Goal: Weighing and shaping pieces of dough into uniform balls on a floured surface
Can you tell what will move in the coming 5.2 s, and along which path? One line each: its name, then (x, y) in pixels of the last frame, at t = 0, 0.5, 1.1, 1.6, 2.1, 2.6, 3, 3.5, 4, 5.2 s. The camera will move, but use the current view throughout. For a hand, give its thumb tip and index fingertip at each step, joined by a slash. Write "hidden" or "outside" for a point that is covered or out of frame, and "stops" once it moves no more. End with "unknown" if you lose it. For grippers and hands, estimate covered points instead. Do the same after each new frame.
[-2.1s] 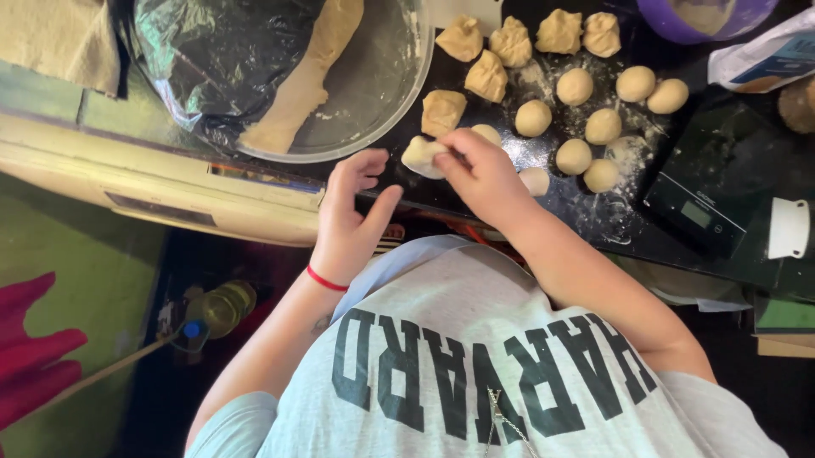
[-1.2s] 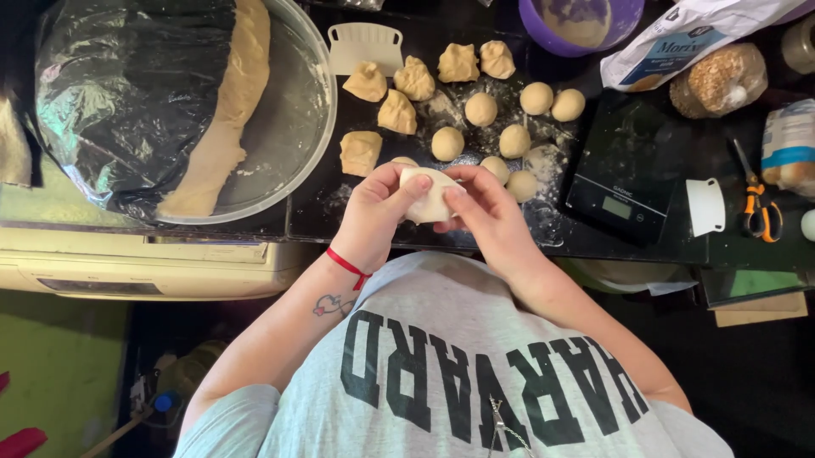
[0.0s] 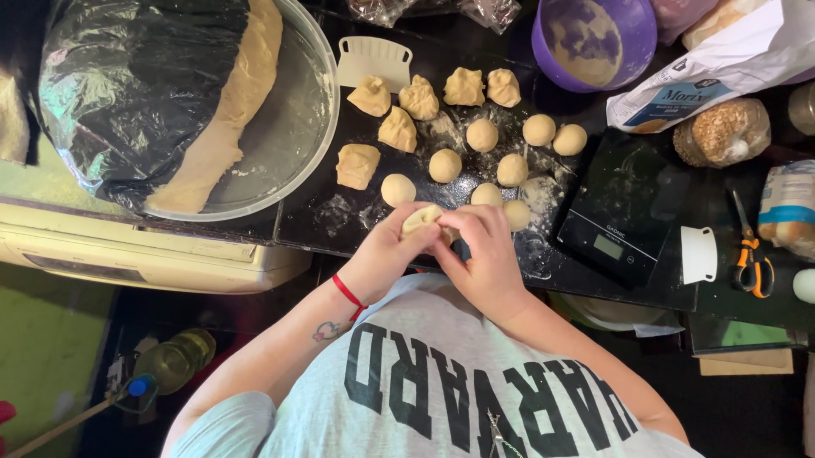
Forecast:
pale dough piece: (427, 224) (438, 230) (414, 238) (403, 248) (412, 235) (389, 248) (370, 245) (363, 245) (385, 256) (550, 257)
left hand: (437, 226)/(441, 206) (439, 233)/(435, 213) (417, 230)/(432, 211) (406, 236)/(419, 214) (413, 232)/(412, 209) (391, 232)/(405, 216) (376, 229)/(391, 227) (370, 225)/(388, 231) (396, 228)/(411, 238) (562, 239)/(569, 246)
right hand: (434, 236)/(440, 221) (454, 236)/(452, 216) (413, 273)/(421, 234) (403, 275)/(401, 242) (429, 251)/(434, 223) (387, 283)/(397, 245) (373, 263)/(393, 238) (367, 256)/(376, 233) (398, 250)/(405, 236) (539, 259)/(531, 225)

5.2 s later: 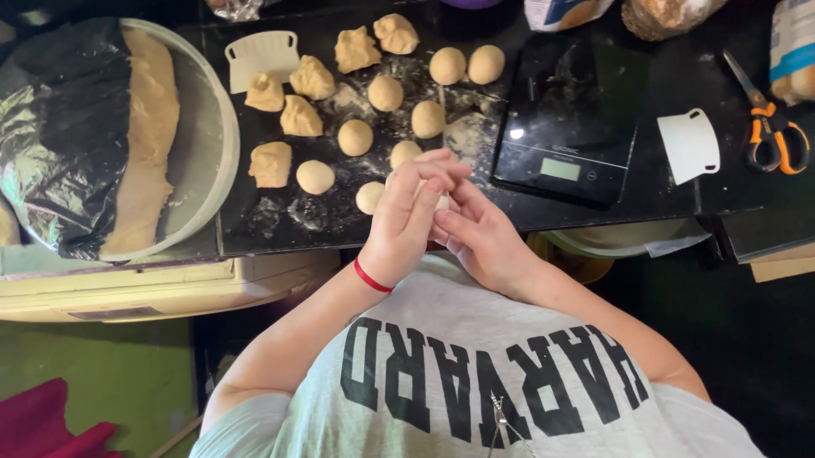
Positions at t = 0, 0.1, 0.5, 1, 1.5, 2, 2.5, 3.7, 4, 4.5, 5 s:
pale dough piece: (436, 204) (451, 196) (488, 210) (579, 154) (583, 115) hidden hidden (558, 111) (535, 118) (529, 131) (540, 157)
left hand: (434, 182)/(451, 186) (448, 177)/(475, 167) (512, 196)/(529, 178) (411, 192)/(391, 139) (313, 189)/(288, 175) stops
right hand: (437, 208)/(428, 174) (450, 209)/(438, 174) (496, 200)/(466, 205) (564, 173)/(585, 128) (558, 124)/(562, 87) (516, 137)/(508, 101) (502, 149)/(494, 116) (594, 110)/(593, 71) (542, 133)/(528, 108) (532, 156)/(512, 139) (536, 170)/(517, 161)

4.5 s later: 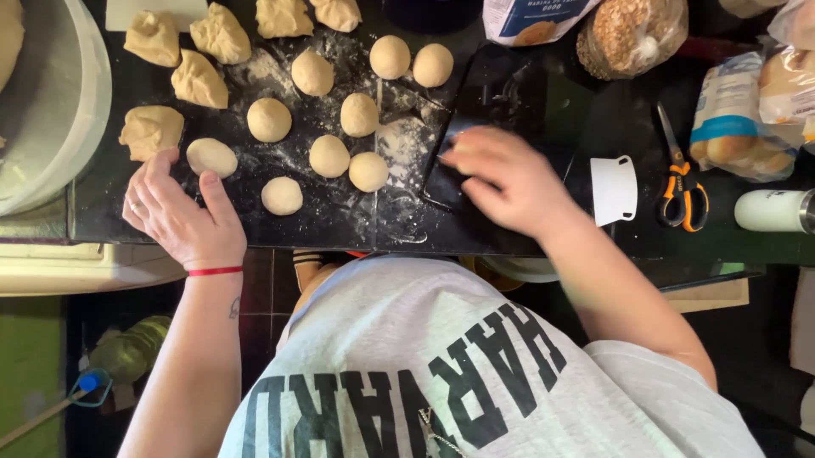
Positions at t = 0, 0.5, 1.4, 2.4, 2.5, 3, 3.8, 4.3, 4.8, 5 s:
pale dough piece: (466, 154) (473, 185) (463, 164) (461, 185) (459, 185) (426, 188) (185, 200) stops
pale dough piece: (152, 131) (152, 131) (152, 131) (152, 131) (152, 131) (152, 131) (152, 131) (148, 128) (175, 147) (225, 160)
left hand: (203, 175)/(175, 154) (204, 176)/(177, 155) (197, 175)/(176, 156) (200, 177)/(180, 156) (200, 177)/(180, 156) (98, 250)/(82, 211) outside outside (99, 183)/(52, 113) (207, 158)/(212, 142)
right hand: (465, 181)/(447, 160) (467, 199)/(448, 184) (434, 178)/(454, 124) (465, 211)/(482, 167) (456, 216)/(468, 171) (417, 205)/(415, 172) (199, 197)/(138, 165) (154, 146)/(149, 142) (181, 128)/(166, 113) (237, 144)/(232, 124)

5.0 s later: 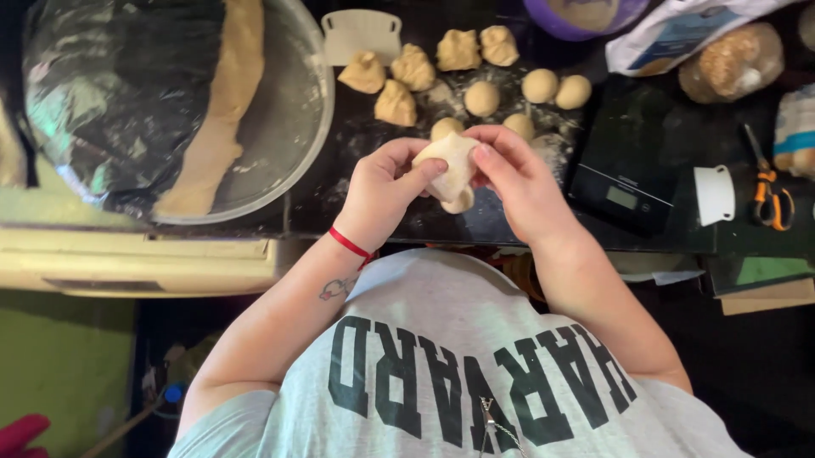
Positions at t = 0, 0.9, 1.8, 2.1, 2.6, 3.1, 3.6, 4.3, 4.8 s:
pale dough piece: (448, 165) (545, 175) (560, 200) (577, 184) (552, 192) (538, 197) (564, 194) (542, 207) (533, 205)
left hand: (446, 162)/(441, 151) (570, 192)/(546, 155) (553, 179)/(553, 170) (579, 191)/(542, 179) (565, 186)/(560, 168) (540, 189)/(540, 177) (566, 195)/(528, 177) (548, 197)/(552, 173) (538, 184)/(553, 179)
right hand: (474, 150)/(461, 137) (553, 195)/(562, 180) (575, 212)/(576, 183) (599, 187)/(595, 169) (554, 208)/(578, 179) (550, 211)/(572, 184) (588, 196)/(581, 181) (547, 229)/(564, 202) (573, 204)/(576, 184)

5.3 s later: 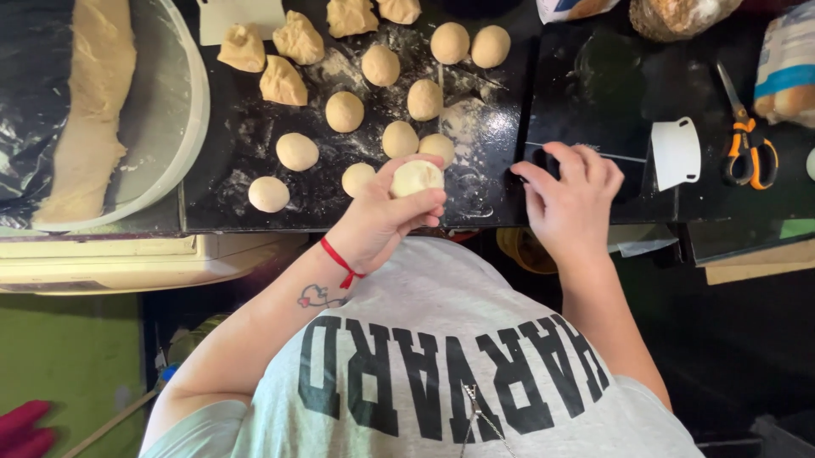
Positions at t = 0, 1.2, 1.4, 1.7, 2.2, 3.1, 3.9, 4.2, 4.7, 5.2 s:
pale dough piece: (416, 182) (423, 209) (423, 207) (421, 192) (421, 197) (448, 195) (468, 198) (493, 207) (498, 204) (485, 208)
left hand: (444, 193)/(436, 161) (419, 169)/(452, 173) (425, 168)/(451, 183) (430, 172)/(439, 174) (378, 187)/(439, 151) (425, 193)/(429, 175) (352, 183)/(355, 166) (404, 180)/(402, 154) (425, 158)/(428, 140) (428, 155)/(449, 132)
right hand: (530, 183)/(521, 172) (436, 214)/(434, 188) (434, 217)/(447, 177) (438, 215)/(445, 179) (436, 207)/(417, 185) (439, 220)/(460, 168) (446, 207)/(456, 172) (494, 217)/(495, 186) (494, 213)/(498, 190) (471, 233)/(487, 193)

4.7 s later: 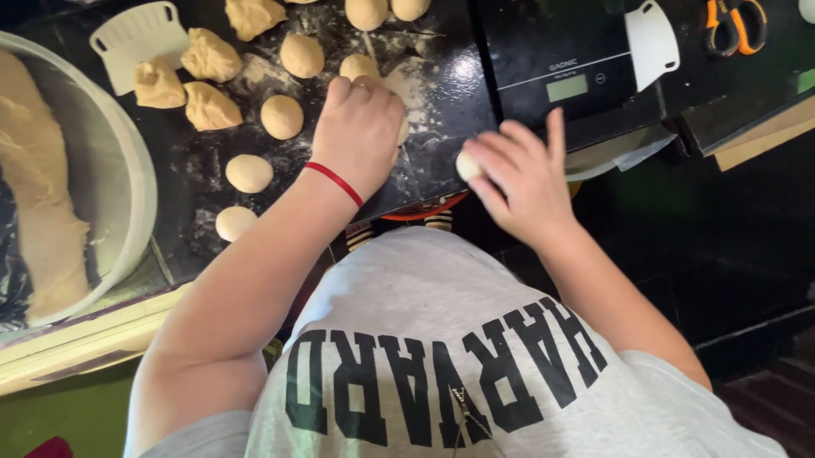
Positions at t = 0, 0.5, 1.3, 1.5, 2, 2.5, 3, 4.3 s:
pale dough piece: (472, 164) (462, 171) hidden hidden hidden hidden hidden (446, 145)
round dough ball: (393, 129) (399, 118) (196, 159) (189, 173) (160, 177) stops
left hand: (388, 138)/(384, 119) (384, 136)/(398, 105) (200, 169)/(184, 160) (208, 177)/(170, 147) (245, 230)/(238, 214) (279, 257)/(279, 241) (312, 263)/(315, 250) (301, 260)/(309, 250)
right hand: (471, 175)/(468, 149) (456, 201)/(460, 155) (407, 195)/(399, 166) (390, 148)/(394, 99) (388, 138)/(384, 90) (374, 150)/(376, 110) (383, 146)/(385, 106) (431, 163)/(431, 120)

